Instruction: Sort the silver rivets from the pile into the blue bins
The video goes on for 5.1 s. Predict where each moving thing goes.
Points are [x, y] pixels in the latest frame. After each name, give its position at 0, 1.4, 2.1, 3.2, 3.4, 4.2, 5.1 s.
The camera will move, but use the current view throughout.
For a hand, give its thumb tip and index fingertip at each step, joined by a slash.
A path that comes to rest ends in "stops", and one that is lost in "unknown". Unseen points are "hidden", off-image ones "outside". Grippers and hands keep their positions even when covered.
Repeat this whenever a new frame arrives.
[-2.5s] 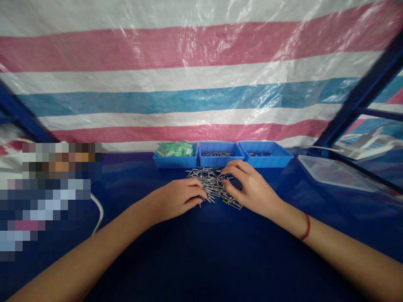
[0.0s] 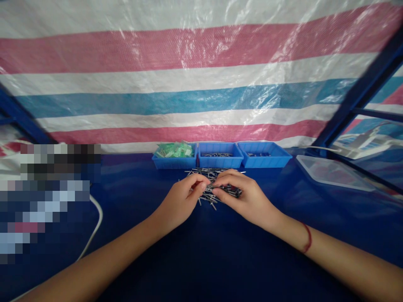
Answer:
silver rivet: [210, 186] [260, 146] hidden hidden hidden hidden hidden
silver rivet: hidden hidden hidden [215, 186] [212, 186] [251, 156] hidden
left hand: [205, 183]/[210, 186] [200, 183]/[203, 185] [201, 191]/[200, 195] [213, 190]/[214, 190] [211, 189]/[211, 188] [202, 190]/[207, 188] [204, 193]/[208, 188]
right hand: [215, 190]/[214, 189] [255, 150]/[253, 155] [229, 169]/[230, 181] [218, 188]/[216, 187] [216, 188]/[215, 189] [256, 147]/[253, 159] [225, 172]/[226, 186]

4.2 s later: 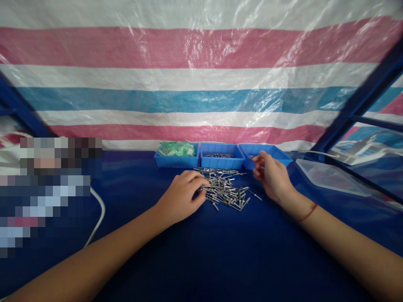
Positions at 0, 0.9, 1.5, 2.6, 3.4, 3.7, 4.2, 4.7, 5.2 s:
silver rivet: hidden hidden hidden [214, 190] [217, 185] [259, 143] hidden hidden hidden
left hand: [204, 190]/[210, 187] [206, 192]/[210, 188] [208, 191]/[207, 192] [212, 192]/[214, 191] [213, 189]/[213, 179] [212, 192]/[218, 180] [215, 205]/[216, 197] [210, 201]/[212, 198] [211, 197]/[210, 201]
right hand: [259, 149]/[255, 160] [228, 172]/[228, 186] [226, 176]/[227, 188] [219, 192]/[215, 191] [220, 186]/[218, 189] [254, 152]/[255, 156] [253, 153]/[248, 160] [230, 174]/[225, 180] [222, 187]/[223, 197]

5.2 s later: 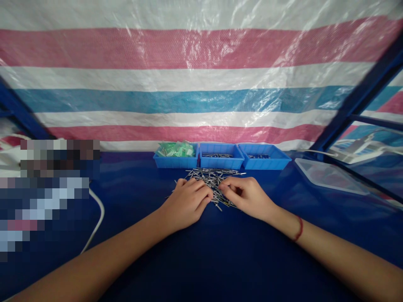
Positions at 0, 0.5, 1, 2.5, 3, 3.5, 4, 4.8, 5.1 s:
silver rivet: hidden [214, 200] [214, 191] [258, 141] hidden hidden hidden hidden hidden
left hand: [211, 197]/[210, 201] [211, 200]/[211, 201] [210, 191]/[214, 192] [213, 193]/[213, 191] [212, 200]/[211, 203] [211, 190]/[210, 194] [210, 185]/[211, 184] [209, 184]/[210, 186] [210, 186]/[211, 188]
right hand: [222, 187]/[223, 197] [218, 201]/[220, 205] [219, 193]/[218, 194] [257, 149]/[256, 152] [266, 147]/[260, 151] [219, 195]/[216, 197] [220, 189]/[217, 193] [221, 186]/[219, 188] [223, 186]/[219, 186]

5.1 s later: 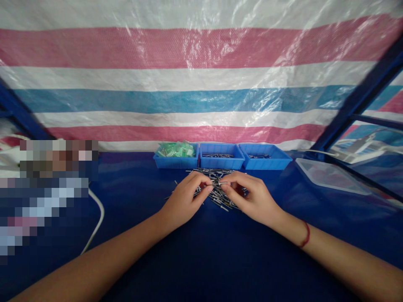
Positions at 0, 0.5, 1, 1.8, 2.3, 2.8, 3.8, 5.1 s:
silver rivet: [220, 184] [235, 173] hidden hidden hidden hidden hidden hidden
silver rivet: hidden hidden hidden hidden [215, 187] [212, 187] [254, 157] hidden
left hand: [210, 187]/[211, 189] [212, 191]/[215, 184] [205, 199]/[212, 192] [207, 185]/[209, 188] [209, 189]/[211, 188] [211, 190]/[212, 187] [212, 200]/[214, 198] [210, 187]/[211, 187]
right hand: [223, 187]/[220, 187] [238, 173]/[241, 181] [261, 152]/[263, 152] [220, 191]/[219, 187] [221, 187]/[220, 190] [222, 188]/[219, 190] [262, 148]/[257, 157] [220, 189]/[219, 193]

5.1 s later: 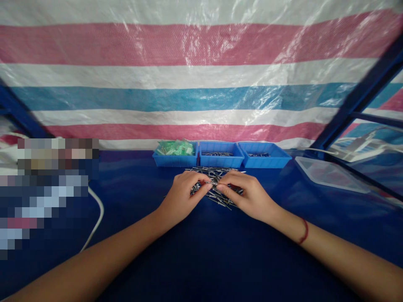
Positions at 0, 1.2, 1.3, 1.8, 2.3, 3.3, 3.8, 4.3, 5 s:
silver rivet: [214, 184] [217, 183] [217, 184] [263, 145] hidden hidden hidden hidden hidden
left hand: [209, 185]/[210, 185] [210, 185]/[211, 187] [209, 186]/[212, 187] [208, 194]/[211, 192] [209, 192]/[208, 193] [205, 194]/[212, 185] [209, 186]/[212, 186] stops
right hand: [219, 187]/[218, 191] [223, 185]/[217, 185] [222, 188]/[218, 188] [264, 148]/[263, 147] [231, 172]/[228, 173] [220, 195]/[219, 197] [216, 190]/[212, 190] [216, 189]/[212, 188] [223, 182]/[222, 184]

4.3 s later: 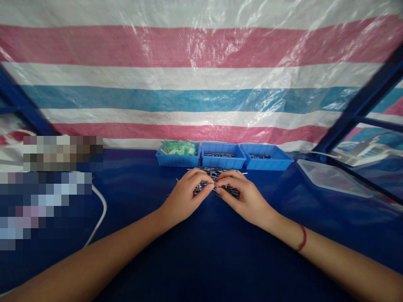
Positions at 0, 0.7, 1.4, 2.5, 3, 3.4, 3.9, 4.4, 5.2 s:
silver rivet: hidden hidden hidden [215, 186] [215, 187] [215, 185] [220, 183] [261, 146] hidden
left hand: [212, 185]/[214, 185] [211, 185]/[213, 184] [220, 203]/[225, 202] [212, 188]/[212, 184] [212, 185]/[213, 185] [212, 185]/[214, 185] [212, 184]/[213, 185] [213, 193]/[216, 189] [210, 187]/[211, 189]
right hand: [218, 190]/[214, 188] [226, 182]/[224, 184] [258, 152]/[258, 150] [220, 192]/[218, 195] [219, 191]/[217, 193] [220, 189]/[219, 191] [224, 185]/[221, 186] [262, 147]/[260, 149] [224, 191]/[220, 184]

